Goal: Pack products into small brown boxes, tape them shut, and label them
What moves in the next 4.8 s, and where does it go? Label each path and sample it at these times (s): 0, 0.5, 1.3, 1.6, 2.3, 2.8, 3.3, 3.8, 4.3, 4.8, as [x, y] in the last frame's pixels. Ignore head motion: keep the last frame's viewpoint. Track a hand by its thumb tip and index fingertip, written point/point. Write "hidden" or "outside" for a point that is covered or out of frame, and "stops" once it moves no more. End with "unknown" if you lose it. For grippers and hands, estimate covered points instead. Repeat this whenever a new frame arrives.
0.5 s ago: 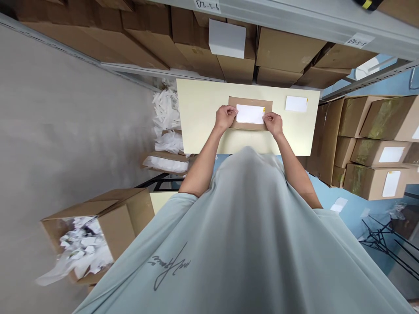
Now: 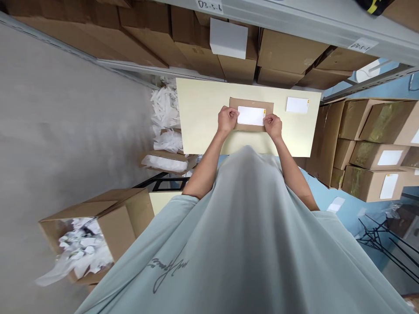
small brown cardboard box: [251, 115] [251, 115] [251, 115] [251, 115] [251, 115] [253, 127] [252, 124] [254, 120] stops
left hand: [237, 112]/[237, 114] [245, 118]/[239, 114] [250, 122]/[249, 108] [255, 122]/[254, 108] [230, 125]/[223, 118] [237, 128]/[234, 124] [239, 126]/[233, 118] [248, 134]/[244, 120] [251, 134]/[252, 119] [250, 136]/[252, 121]
right hand: [266, 120]/[263, 121] [260, 119]/[264, 120] [254, 120]/[255, 107] [256, 120]/[258, 107] [265, 130]/[271, 123] [270, 130]/[274, 127] [270, 134]/[269, 131] [263, 137]/[267, 124] [260, 134]/[263, 121] [253, 131]/[253, 118]

